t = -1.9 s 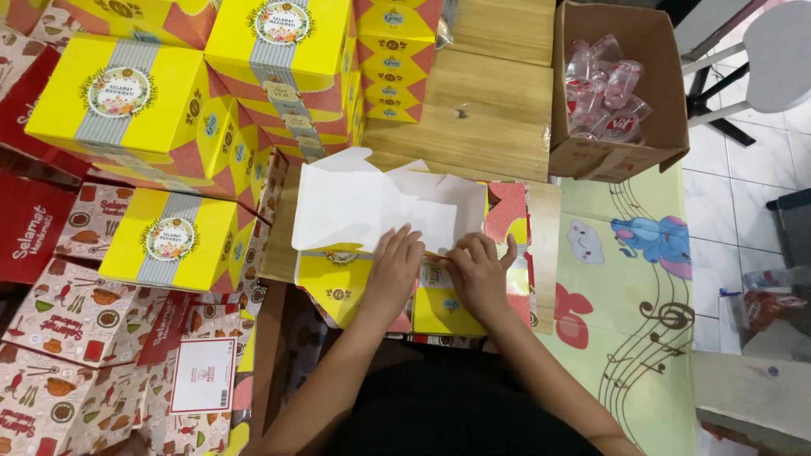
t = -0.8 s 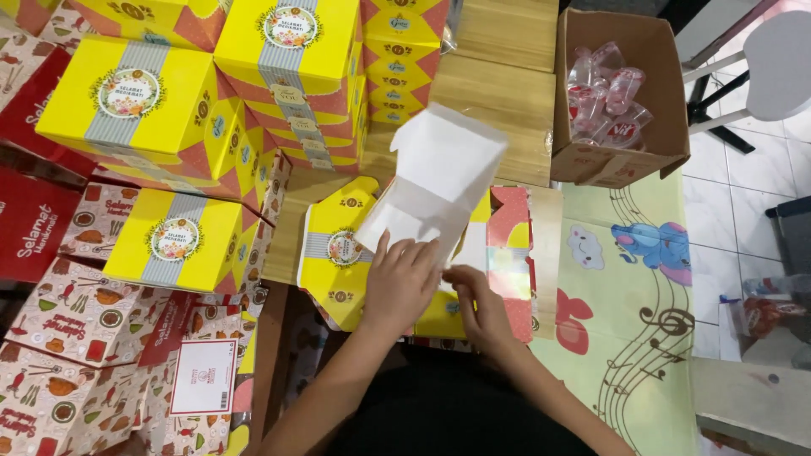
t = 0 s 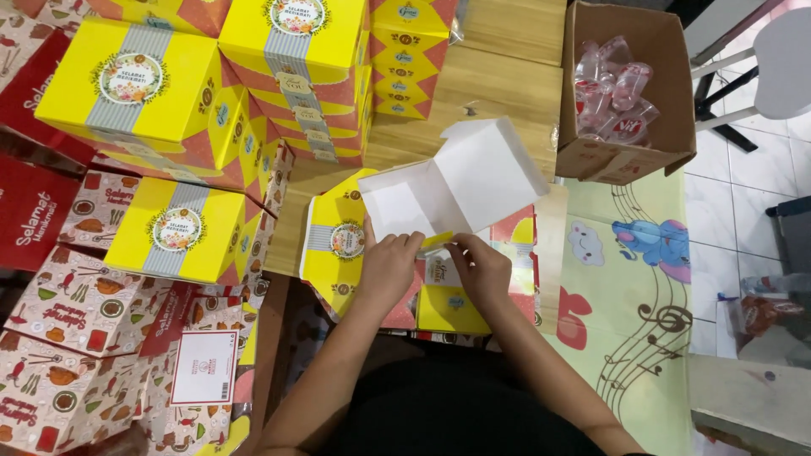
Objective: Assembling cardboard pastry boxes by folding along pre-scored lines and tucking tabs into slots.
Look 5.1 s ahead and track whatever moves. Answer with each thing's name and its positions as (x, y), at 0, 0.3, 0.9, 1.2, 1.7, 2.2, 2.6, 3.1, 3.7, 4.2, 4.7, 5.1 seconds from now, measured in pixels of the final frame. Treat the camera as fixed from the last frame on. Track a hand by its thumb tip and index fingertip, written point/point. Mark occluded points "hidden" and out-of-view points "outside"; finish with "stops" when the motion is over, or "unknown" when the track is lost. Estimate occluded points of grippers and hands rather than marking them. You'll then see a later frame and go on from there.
yellow cardboard pastry box: (437, 196) (437, 195) (433, 201) (435, 200) (437, 200) (439, 206) (437, 202) (439, 214) (435, 220) stops
left hand: (406, 252)/(418, 244) (410, 254)/(421, 247) (370, 289)/(379, 282) (390, 265)/(390, 264) (414, 248)/(419, 243) (360, 221)/(356, 203) (389, 123)/(411, 122) (382, 219)/(396, 195) (398, 249)/(396, 201) (400, 235)/(396, 185) (402, 250)/(399, 205) (398, 259)/(387, 229)
right hand: (452, 246)/(453, 239) (436, 247)/(434, 234) (436, 243)/(435, 244) (430, 246)/(438, 248) (432, 250)/(433, 249) (492, 236)/(487, 233) (482, 187)/(524, 147) (501, 221)/(486, 199) (469, 245)/(480, 208) (471, 231)/(476, 200) (466, 248)/(470, 208) (475, 260)/(482, 237)

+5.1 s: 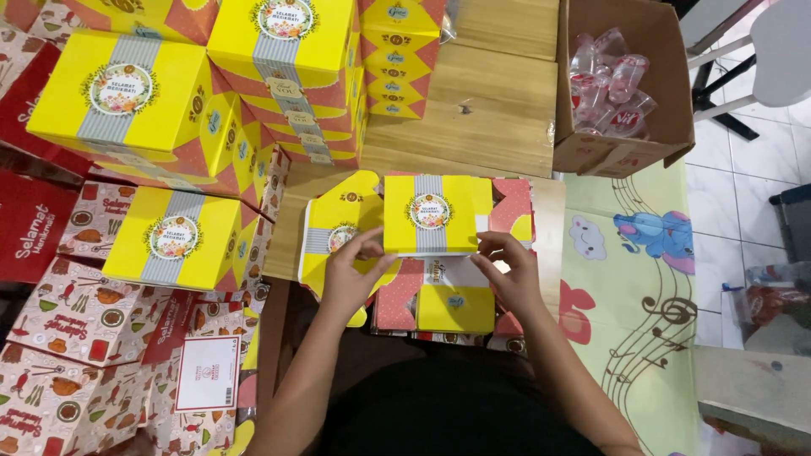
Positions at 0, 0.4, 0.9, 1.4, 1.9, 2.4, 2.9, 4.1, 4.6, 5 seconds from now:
yellow cardboard pastry box: (430, 215) (429, 212) (430, 212) (429, 214) (465, 171) (478, 87) (481, 93) (461, 77) stops
left hand: (395, 259)/(383, 230) (391, 253)/(394, 244) (393, 253)/(397, 246) (395, 253)/(393, 244) (416, 244)/(410, 219) (419, 242)/(421, 228) stops
right hand: (472, 257)/(479, 235) (475, 246)/(469, 239) (476, 244)/(471, 239) (472, 246)/(470, 238) (497, 190)/(505, 185) (505, 96)/(514, 96) (459, 117)/(460, 93) (466, 107)/(450, 90) stops

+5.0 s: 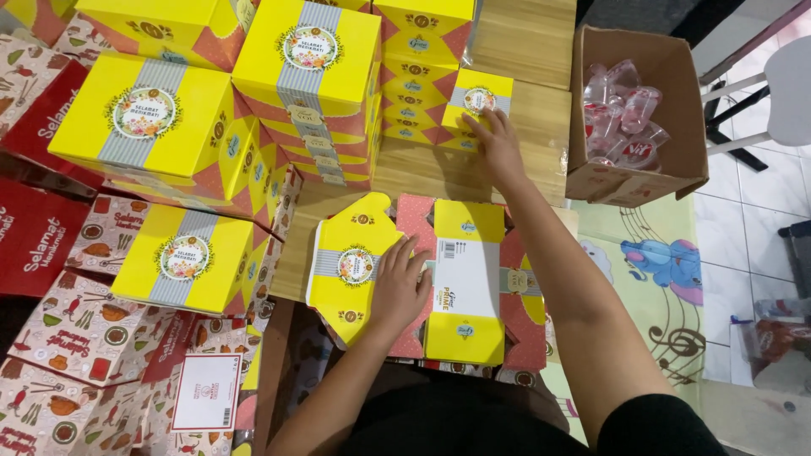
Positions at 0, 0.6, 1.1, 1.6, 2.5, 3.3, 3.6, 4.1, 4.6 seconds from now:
yellow cardboard pastry box blank: (431, 277) (431, 277) (431, 277) (432, 275) (447, 275) (444, 258) (438, 262) (425, 263) (423, 264)
left hand: (431, 270)/(432, 255) (433, 269)/(434, 257) (431, 268)/(431, 256) (431, 270)/(432, 255) (338, 255)/(302, 230) (320, 262)/(329, 243) (449, 292)/(446, 261) (486, 307)/(475, 254) (492, 317)/(471, 255)
right hand: (479, 141)/(464, 117) (520, 280)/(545, 253) (528, 280)/(544, 258) (529, 287)/(549, 258) (552, 279)/(559, 253) (553, 279)/(564, 261) (535, 291)/(538, 256) (482, 261)/(483, 233) (487, 216)/(480, 198)

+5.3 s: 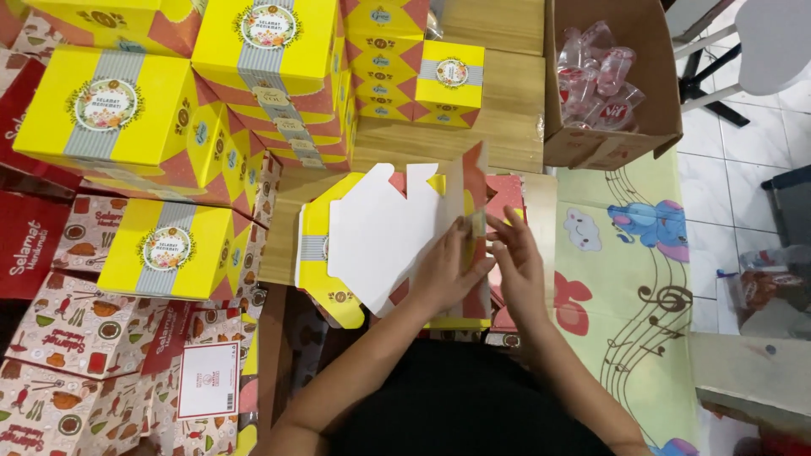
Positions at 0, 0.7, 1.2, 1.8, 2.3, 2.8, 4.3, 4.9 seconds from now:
yellow cardboard pastry box blank: (412, 237) (415, 238) (419, 235) (422, 234) (421, 234) (423, 234) stops
left hand: (502, 259)/(473, 225) (403, 260)/(391, 249) (402, 259)/(369, 217) (409, 196)/(390, 163) (385, 241)/(356, 213) (368, 240)/(357, 219) (433, 219)/(431, 189) (445, 225)/(426, 189)
right hand: (497, 246)/(509, 207) (396, 212)/(408, 184) (398, 234)/(402, 206) (404, 259)/(402, 229) (404, 260)/(396, 232) (390, 267)/(394, 250) (432, 259)/(436, 230) (449, 253)/(447, 228)

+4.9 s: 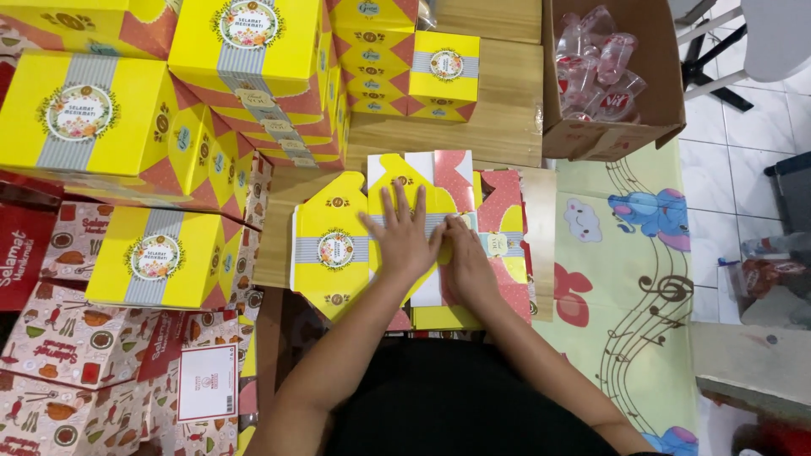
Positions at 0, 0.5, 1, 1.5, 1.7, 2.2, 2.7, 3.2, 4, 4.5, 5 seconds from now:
yellow cardboard pastry box blank: (422, 228) (434, 232) (428, 230) (428, 230) (428, 230) (426, 231) (424, 229) (427, 225) (427, 225) (424, 228) (370, 224)
left hand: (441, 224)/(421, 187) (364, 246)/(357, 216) (382, 293)/(390, 264) (389, 232)/(391, 208) (402, 200)/(387, 166) (392, 208)/(396, 193) (407, 209)/(398, 183) (415, 181)/(408, 171) (422, 211)/(432, 187) (340, 230)/(326, 196) (307, 217)/(301, 199)
right hand: (446, 252)/(442, 226) (460, 243)/(450, 224) (453, 244)/(445, 223) (453, 243)/(444, 222) (453, 243)/(445, 223) (425, 266)/(428, 230) (426, 263)/(431, 236) (427, 256)/(453, 200) (424, 247)/(428, 216) (489, 258)/(501, 214) (489, 262)/(469, 241)

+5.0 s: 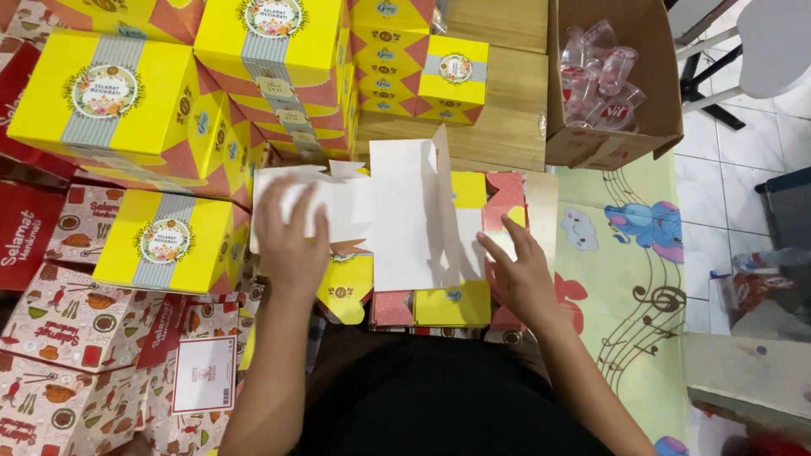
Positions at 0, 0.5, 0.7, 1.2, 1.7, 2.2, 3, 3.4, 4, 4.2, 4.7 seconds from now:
left hand: (318, 206)/(314, 187) (412, 282)/(416, 263) (417, 249)/(422, 224) (470, 243)/(452, 207) (469, 250)/(450, 206) (469, 249)/(444, 203) (459, 253)/(438, 207) (461, 256)/(429, 198) (406, 249)/(404, 238) (422, 250)/(421, 246) (376, 260)/(398, 233)
right hand: (493, 259)/(475, 237) (468, 249)/(471, 245) (467, 248)/(478, 225) (472, 243)/(473, 215) (479, 175)/(481, 149) (469, 215)/(462, 199) (443, 186)/(434, 182) (432, 210)/(420, 197) (478, 256)/(485, 260) (466, 253)/(467, 251) (457, 250)/(445, 236)

